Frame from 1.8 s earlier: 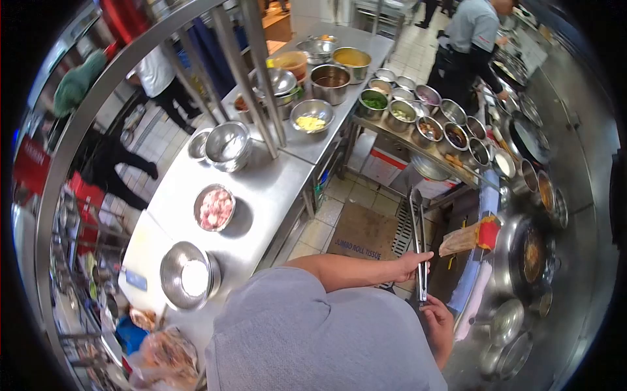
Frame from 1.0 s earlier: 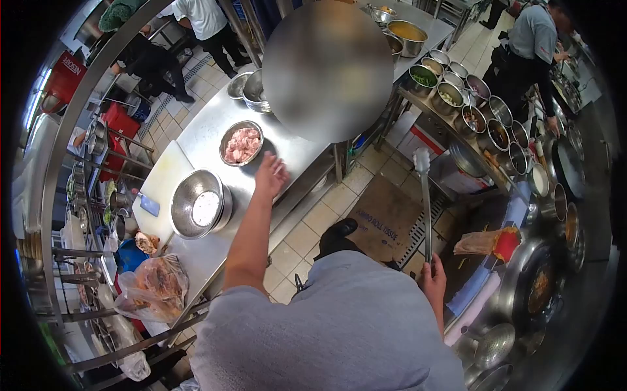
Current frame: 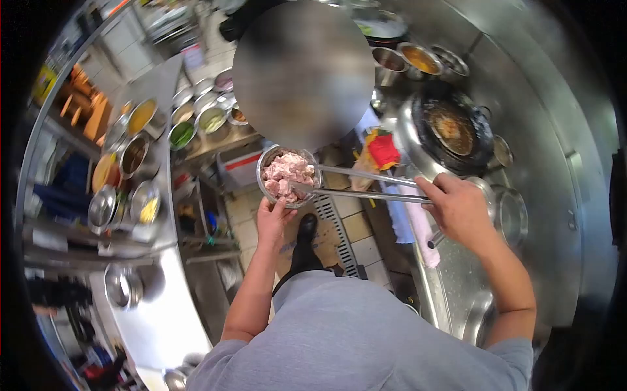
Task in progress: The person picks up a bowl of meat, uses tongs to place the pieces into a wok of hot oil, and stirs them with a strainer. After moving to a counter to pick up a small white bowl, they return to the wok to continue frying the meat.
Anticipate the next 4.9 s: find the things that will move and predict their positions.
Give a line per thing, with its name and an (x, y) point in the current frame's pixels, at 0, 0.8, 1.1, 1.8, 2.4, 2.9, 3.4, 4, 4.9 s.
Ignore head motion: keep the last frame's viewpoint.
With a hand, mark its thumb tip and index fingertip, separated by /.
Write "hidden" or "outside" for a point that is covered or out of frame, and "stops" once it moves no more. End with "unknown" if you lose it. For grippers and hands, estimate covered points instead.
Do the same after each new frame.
small steel bowl of raw meat: (289, 176) (380, 116) (364, 132) (363, 110) (373, 97) (375, 89) (371, 101) (336, 114) (371, 103)
long metal tongs: (370, 186) (494, 101) (476, 114) (461, 84) (429, 111) (449, 90) (489, 82) (494, 103) (416, 102)
left hand: (283, 197)/(282, 193) (360, 126)/(361, 125) (344, 142)/(345, 141) (348, 124)/(349, 122) (360, 114)/(362, 112) (362, 104)/(363, 103) (353, 113)/(354, 112) (319, 127)/(320, 125) (354, 118)/(356, 117)
right hand: (431, 207)/(424, 182) (517, 141)/(521, 132) (488, 138)/(492, 137) (504, 119)/(504, 106) (473, 135)/(471, 117) (497, 120)/(496, 104) (521, 119)/(524, 109) (505, 127)/(512, 127) (468, 124)/(463, 105)

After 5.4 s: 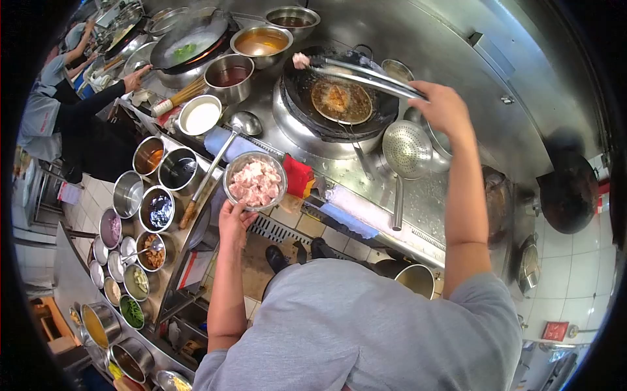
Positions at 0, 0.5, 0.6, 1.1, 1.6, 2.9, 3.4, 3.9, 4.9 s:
small steel bowl of raw meat: (255, 182) (243, 193) (239, 191) (254, 179) (255, 191) (247, 181) (244, 182) (244, 194) (302, 172)
long metal tongs: (367, 77) (351, 53) (337, 58) (301, 172) (417, 78) (297, 179) (373, 78) (347, 68) (359, 140)
left hand: (242, 200)/(243, 197) (234, 213)/(234, 208) (231, 212)/(231, 206) (245, 201)/(247, 200) (241, 211)/(241, 208) (241, 202)/(239, 207) (232, 202)/(233, 204) (231, 215)/(232, 214) (284, 188)/(280, 188)
right hand: (415, 102)/(415, 87) (392, 76)/(397, 63) (394, 80)/(392, 64) (383, 166)/(362, 144) (464, 109)/(464, 92) (372, 169)/(351, 151) (453, 114)/(448, 90) (382, 87)/(385, 76) (377, 222)/(375, 209)

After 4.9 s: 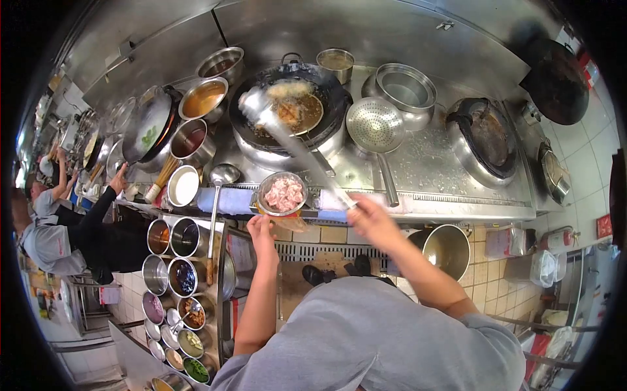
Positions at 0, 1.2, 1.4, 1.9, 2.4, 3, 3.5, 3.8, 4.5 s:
long metal tongs: (299, 149) (232, 247) (229, 247) (217, 255) (228, 234) (229, 240) (301, 200) (327, 187) (290, 182)
wire mesh strainer with handle: (296, 115) (315, 96) (317, 90) (332, 64) (315, 87) (385, 107) (381, 142) stops
left hand: (266, 218)/(265, 219) (238, 243)/(243, 248) (233, 242)/(238, 247) (225, 256)/(230, 260) (237, 238)/(243, 243) (237, 239)/(241, 244) (329, 205)/(333, 201) (328, 209)/(328, 205) (264, 210)/(264, 209)
right hand: (350, 213)/(346, 201) (348, 147)/(348, 139) (346, 138)/(343, 130) (373, 131)/(375, 116) (348, 144)/(346, 136) (409, 187)/(410, 171) (354, 238)/(351, 209) (369, 221)/(370, 202) (339, 183)/(325, 161)

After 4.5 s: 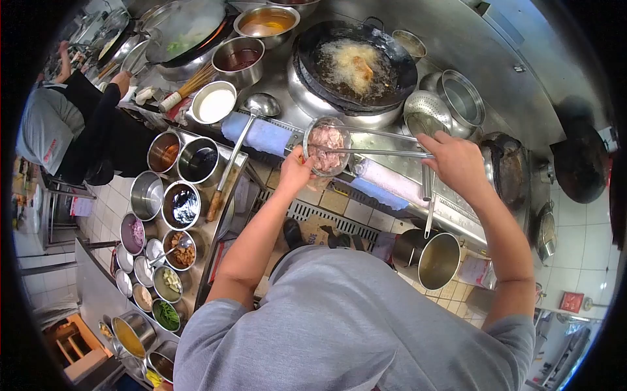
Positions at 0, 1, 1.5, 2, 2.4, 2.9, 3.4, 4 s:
small steel bowl of raw meat: (327, 147) (289, 132) (277, 134) (296, 124) (300, 123) (290, 127) (305, 109) (318, 104)
long metal tongs: (380, 143) (411, 75) (350, 45) (339, 106) (431, 78) (414, 59) (391, 96) (407, 103)
left hand: (314, 157)/(313, 157) (272, 142)/(273, 144) (262, 143)/(264, 147) (284, 137)/(278, 143) (281, 132)/(282, 135) (277, 137)/(278, 140) (295, 121)/(294, 126) (306, 123)/(300, 128)
right hand: (431, 165)/(428, 140) (474, 117)/(476, 93) (407, 71)/(409, 52) (416, 124)/(411, 101) (483, 116)/(485, 98) (460, 85)/(461, 69) (459, 126)/(456, 102) (465, 133)/(464, 111)

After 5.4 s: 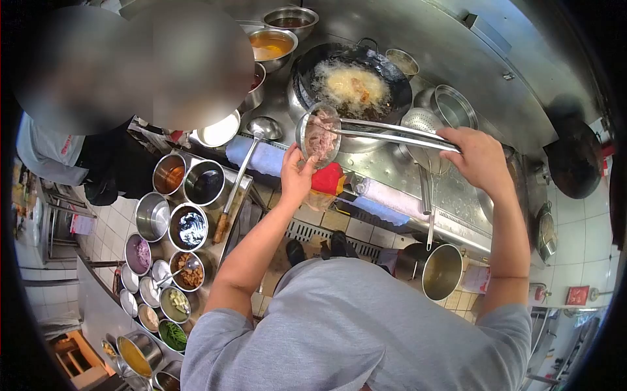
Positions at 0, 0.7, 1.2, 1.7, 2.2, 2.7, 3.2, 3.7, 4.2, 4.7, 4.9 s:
small steel bowl of raw meat: (319, 136) (330, 139) (330, 139) (322, 136) (311, 140) (297, 137) (313, 136) (312, 127) (297, 149) (272, 137) (286, 130)
long metal tongs: (394, 133) (400, 135) (403, 139) (428, 111) (427, 116) (381, 126) (413, 129) (435, 100) (374, 70) (360, 87) (349, 127)
left hand: (313, 158)/(306, 160) (323, 155)/(314, 160) (319, 156)/(311, 160) (311, 150)/(306, 155) (296, 151)/(294, 155) (287, 155)/(283, 161) (301, 153)/(297, 158) (300, 142)/(298, 147) (284, 162)/(282, 167) (265, 158)/(264, 156) (278, 152)/(273, 156)
right hand: (446, 155)/(443, 133) (459, 162)/(455, 139) (465, 162)/(462, 138) (495, 153)/(493, 130) (461, 134)/(463, 123) (448, 146)/(443, 119) (474, 159)/(473, 136) (487, 145)/(488, 124) (401, 88)/(404, 81) (415, 106)/(411, 84) (417, 138)/(404, 111)

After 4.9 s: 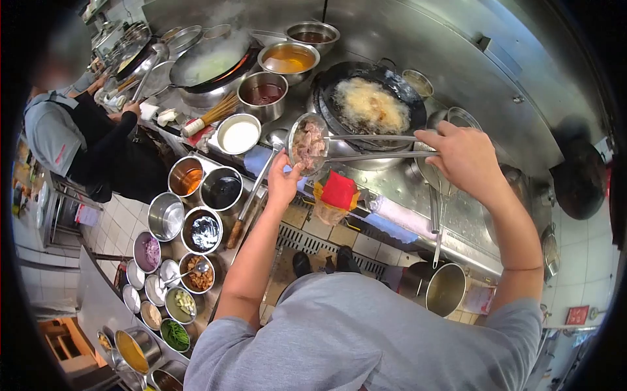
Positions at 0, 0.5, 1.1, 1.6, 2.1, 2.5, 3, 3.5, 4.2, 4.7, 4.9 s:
small steel bowl of raw meat: (309, 145) (306, 135) (308, 130) (322, 140) (296, 140) (321, 136) (336, 133) (321, 135) (314, 131) (308, 134) (317, 133)
long metal tongs: (374, 148) (395, 128) (401, 133) (394, 117) (370, 130) (394, 122) (398, 137) (448, 122) (385, 131) (421, 117) (401, 133)
left hand: (300, 165)/(294, 168) (302, 154)/(297, 160) (306, 150)/(300, 156) (311, 156)/(308, 159) (293, 160)/(288, 166) (314, 154)/(306, 158) (330, 150)/(321, 152) (311, 148)/(306, 153) (308, 156)/(301, 162) (300, 151)/(296, 155) (308, 150)/(302, 156)
right hand: (434, 161)/(425, 136) (454, 153)/(454, 132) (464, 158)/(463, 137) (431, 130)/(430, 115) (432, 144)/(430, 124) (466, 148)/(463, 133) (457, 158)/(459, 145) (494, 162)/(497, 142) (438, 154)/(437, 131) (462, 152)/(465, 135) (435, 153)/(437, 142)

